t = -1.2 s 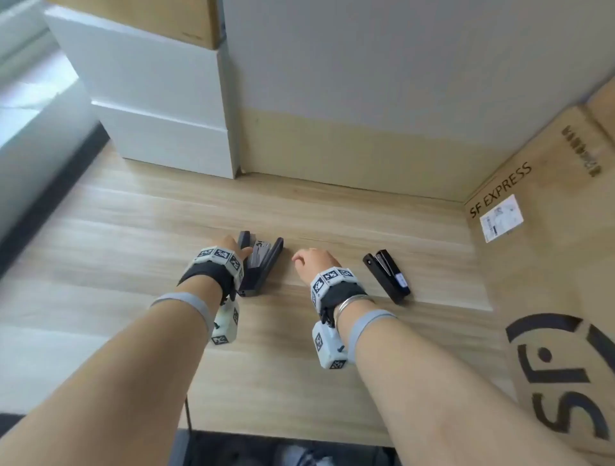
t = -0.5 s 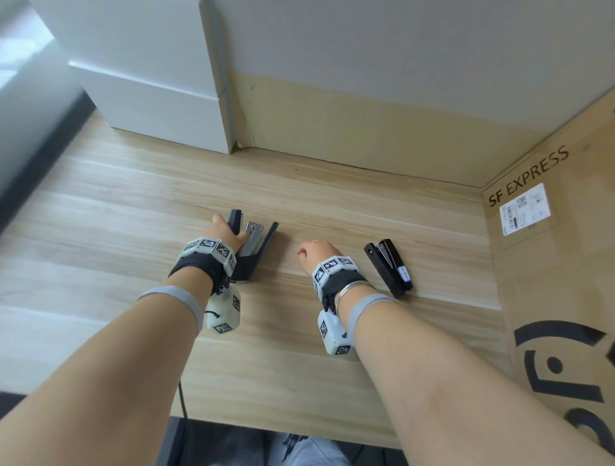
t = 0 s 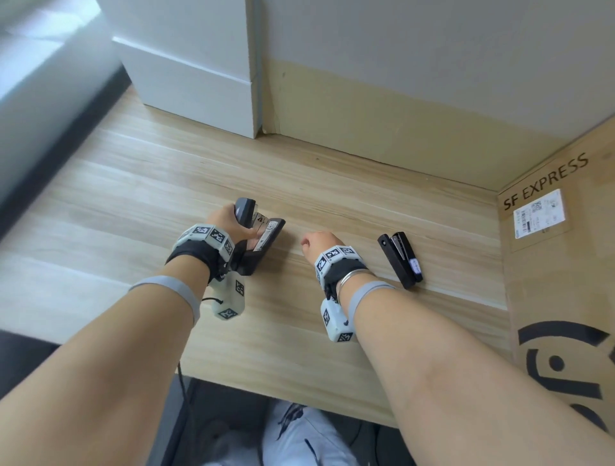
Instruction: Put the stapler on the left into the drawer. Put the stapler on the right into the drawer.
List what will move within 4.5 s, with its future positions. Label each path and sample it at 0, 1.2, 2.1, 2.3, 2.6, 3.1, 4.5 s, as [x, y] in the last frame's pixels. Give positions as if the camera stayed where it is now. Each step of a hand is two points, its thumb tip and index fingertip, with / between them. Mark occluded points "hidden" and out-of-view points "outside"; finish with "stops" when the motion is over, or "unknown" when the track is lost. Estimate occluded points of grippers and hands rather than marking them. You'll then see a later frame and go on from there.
large gray-black stapler: [255, 237] [37, 408] [93, 383] [96, 382] [82, 395] [75, 403] [75, 403]
small black stapler: [401, 259] [401, 259] [401, 259] [401, 259] [401, 259] [401, 259] [327, 258]
left hand: [257, 232]/[240, 221] [35, 422]/[10, 418] [88, 401]/[72, 386] [97, 397]/[74, 388] [72, 379]/[53, 374] [92, 295]/[85, 295] [224, 258]/[219, 255]
right hand: [310, 242]/[303, 244] [160, 295]/[161, 263] [160, 293]/[164, 262] [158, 293]/[163, 263] [156, 295]/[162, 264] [213, 271]/[219, 253] [322, 276]/[344, 252]

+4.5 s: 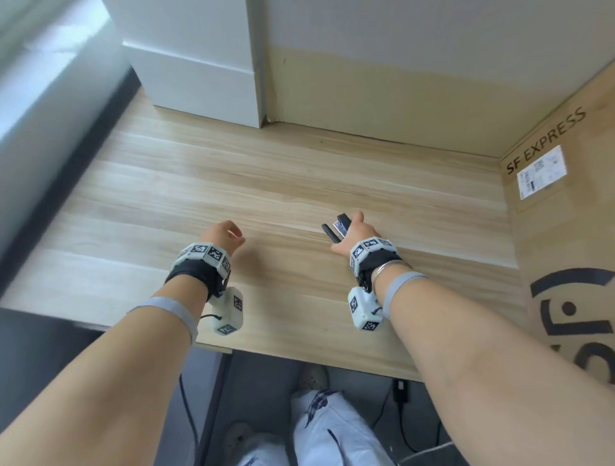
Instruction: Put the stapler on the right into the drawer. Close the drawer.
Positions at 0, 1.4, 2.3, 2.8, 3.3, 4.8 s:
small black stapler: [340, 231] [170, 388] [158, 392] [156, 398] [156, 398] hidden
gray drawer with wooden front: [194, 404] [194, 404] [194, 404] [194, 404] [194, 404] [181, 328]
left hand: [243, 238]/[239, 237] [98, 406]/[108, 403] [98, 404]/[108, 400] [51, 436]/[67, 428] outside [158, 332]/[148, 354]
right hand: [336, 247]/[356, 224] [157, 386]/[185, 371] [163, 367]/[175, 377] [143, 318]/[134, 327] [210, 289]/[203, 265] [219, 291]/[205, 265]

